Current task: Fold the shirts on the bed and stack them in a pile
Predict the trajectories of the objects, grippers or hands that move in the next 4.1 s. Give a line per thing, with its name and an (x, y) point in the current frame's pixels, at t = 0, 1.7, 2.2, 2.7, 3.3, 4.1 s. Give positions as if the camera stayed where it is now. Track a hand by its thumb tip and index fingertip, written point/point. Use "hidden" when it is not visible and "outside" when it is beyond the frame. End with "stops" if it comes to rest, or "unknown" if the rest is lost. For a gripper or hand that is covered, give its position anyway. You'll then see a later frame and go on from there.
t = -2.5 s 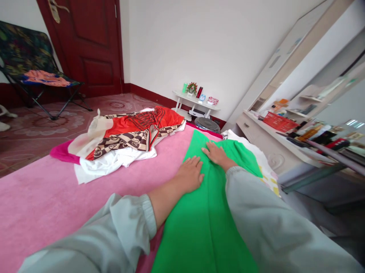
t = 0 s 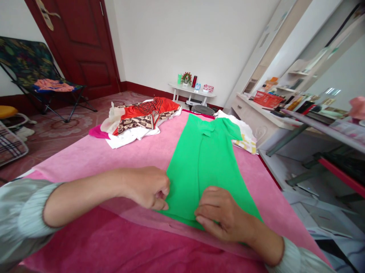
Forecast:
green shirt: (206, 165) (209, 158) (198, 163) (201, 172) (198, 171) (195, 165)
left hand: (164, 208)/(157, 208) (200, 144)/(199, 137) (198, 143)/(198, 136) (197, 144)/(199, 138) (205, 134)/(203, 132) (201, 123)/(201, 120)
right hand: (199, 217)/(196, 218) (239, 128)/(243, 130) (201, 120)/(203, 118) (232, 178)/(234, 178) (237, 200)/(244, 207) (189, 203)/(188, 199)

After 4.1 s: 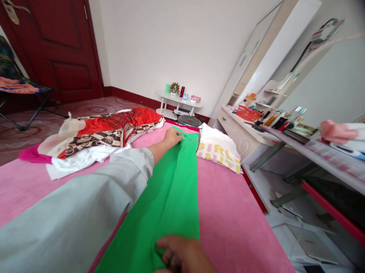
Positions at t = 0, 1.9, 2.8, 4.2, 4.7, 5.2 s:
green shirt: (170, 196) (181, 177) stops
left hand: (183, 138)/(182, 135) (172, 145)/(174, 141) (173, 144)/(174, 146) (171, 145)/(173, 142) (173, 146)/(177, 146) (172, 145)/(173, 144)
right hand: (149, 271)/(153, 256) (194, 136)/(192, 132) (195, 135)/(195, 134) (192, 136)/(192, 138) (190, 134)/(190, 133) (187, 135)/(185, 132)

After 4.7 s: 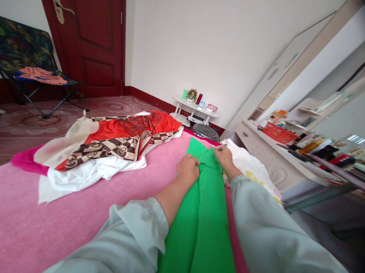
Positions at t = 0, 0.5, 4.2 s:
green shirt: (202, 209) (203, 208) (189, 247)
left hand: (194, 166)/(199, 166) (193, 164)/(194, 162) (190, 202)/(189, 183)

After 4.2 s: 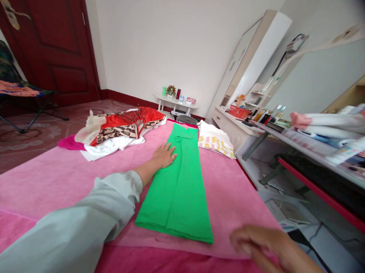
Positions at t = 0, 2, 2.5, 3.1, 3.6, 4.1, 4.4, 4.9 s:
green shirt: (180, 178) (184, 153) (184, 155) (182, 153) (178, 152) (182, 153) (181, 149) (180, 153)
left hand: (177, 154)/(175, 147) (174, 148)/(170, 141) (173, 149)/(175, 145) (174, 150)/(178, 146) (172, 146)/(175, 143) (170, 151)/(169, 147) (168, 157)/(166, 148) (158, 165)/(160, 166)
right hand: (249, 249)/(233, 233) (194, 146)/(195, 145) (191, 135)/(190, 130) (182, 133)/(183, 135) (173, 130)/(176, 131) (191, 141)/(190, 138) (191, 148)/(191, 148) (195, 176)/(193, 178)

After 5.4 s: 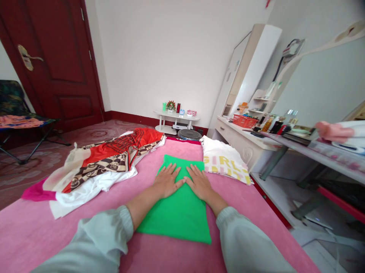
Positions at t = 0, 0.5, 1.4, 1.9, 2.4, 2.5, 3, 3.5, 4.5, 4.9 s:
green shirt: (180, 201) (178, 199) (181, 191) (182, 203) stops
left hand: (185, 180)/(181, 168) (178, 164)/(173, 155) (208, 239)/(212, 218) (188, 176)/(192, 173) (185, 170)/(186, 159) (184, 170)/(186, 160) (183, 170)/(185, 160) (186, 163)/(187, 152) (188, 158)/(187, 157) (187, 160)/(188, 152)
right hand: (184, 177)/(186, 168) (185, 169)/(190, 161) (206, 173)/(204, 168) (201, 173)/(202, 166) (193, 174)/(189, 168) (193, 172)/(193, 164) (195, 167)/(193, 165) (200, 164)/(198, 165) (197, 162)/(196, 165) (203, 163)/(203, 160)

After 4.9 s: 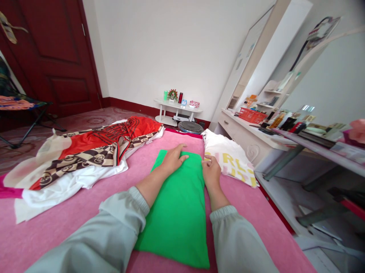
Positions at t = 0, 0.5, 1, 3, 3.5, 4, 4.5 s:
green shirt: (178, 206) (178, 206) (176, 201) (167, 196) (151, 187) (163, 216) (176, 219)
left hand: (187, 156)/(188, 147) (192, 169)/(192, 160) (188, 189)/(183, 169) (140, 227)/(136, 223) (120, 216)/(125, 215) outside (181, 213)/(187, 211)
right hand: (205, 161)/(205, 157) (195, 165)/(193, 160) (191, 170)/(195, 161) unknown

